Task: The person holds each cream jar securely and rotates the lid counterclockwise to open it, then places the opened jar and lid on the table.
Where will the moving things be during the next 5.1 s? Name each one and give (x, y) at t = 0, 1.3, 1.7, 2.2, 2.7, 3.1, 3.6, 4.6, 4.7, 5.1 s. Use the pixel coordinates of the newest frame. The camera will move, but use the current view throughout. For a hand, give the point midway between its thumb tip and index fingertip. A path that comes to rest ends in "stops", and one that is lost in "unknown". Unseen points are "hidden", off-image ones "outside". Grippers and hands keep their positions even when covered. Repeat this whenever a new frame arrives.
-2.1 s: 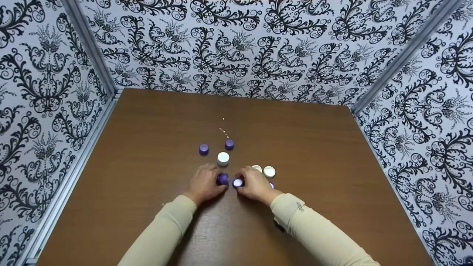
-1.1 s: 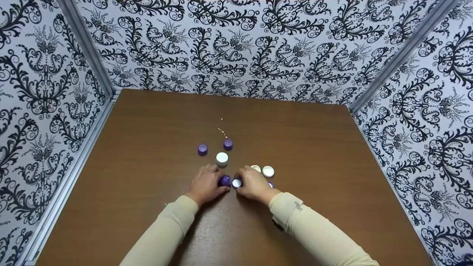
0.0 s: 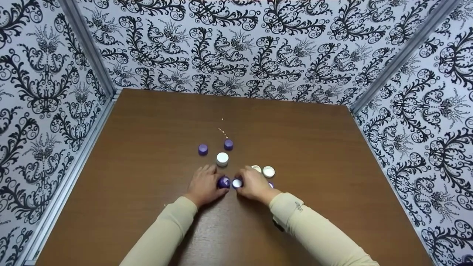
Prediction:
left hand: (227, 185) (214, 173) (219, 166) (222, 166) (224, 165) (223, 165) (222, 163) (226, 163) stops
right hand: (239, 186) (239, 185) (239, 186) (239, 186) (239, 186) (239, 186) (240, 186) (231, 162) stops

